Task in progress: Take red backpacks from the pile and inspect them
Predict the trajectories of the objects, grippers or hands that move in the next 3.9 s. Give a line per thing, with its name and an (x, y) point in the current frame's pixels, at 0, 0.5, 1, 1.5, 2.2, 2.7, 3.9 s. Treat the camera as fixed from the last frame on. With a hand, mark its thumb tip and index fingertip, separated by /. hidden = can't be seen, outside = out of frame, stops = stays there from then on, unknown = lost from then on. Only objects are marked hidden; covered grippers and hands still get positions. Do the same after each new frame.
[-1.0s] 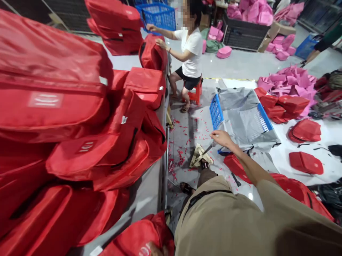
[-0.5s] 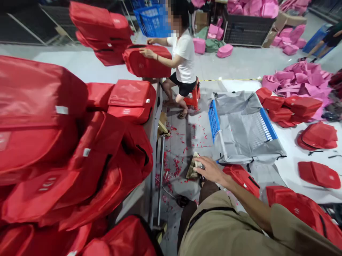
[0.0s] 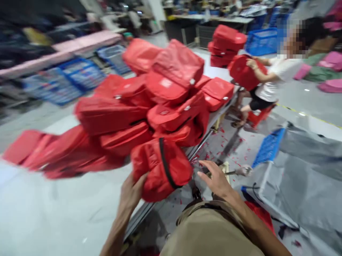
red-lined backpack with black checkered exterior: hidden (138, 174) (147, 171) (150, 177) (198, 202) (238, 192) (235, 173)
right hand: (199, 173)/(199, 162) (152, 193)/(152, 180) (160, 176)/(164, 166) unknown

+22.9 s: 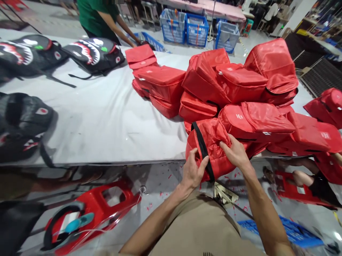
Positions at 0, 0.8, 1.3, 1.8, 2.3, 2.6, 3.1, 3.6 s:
red inside-out backpack with black zipper: (211, 148) (213, 153) (212, 151) (207, 152) (209, 150) (215, 164) (227, 179) (231, 177)
left hand: (207, 158)/(199, 152) (199, 144)/(195, 130) (200, 148)/(202, 145) (172, 171)/(184, 167) (204, 170)/(208, 163) (209, 184)/(212, 180) (225, 114)/(223, 115) (223, 110)/(221, 113)
right hand: (221, 143)/(221, 137) (226, 147)/(225, 140) (225, 142)/(229, 137) (230, 134)/(233, 127) (215, 155)/(222, 140) (231, 169)/(236, 159) (241, 190)/(242, 180) (247, 189)/(245, 177)

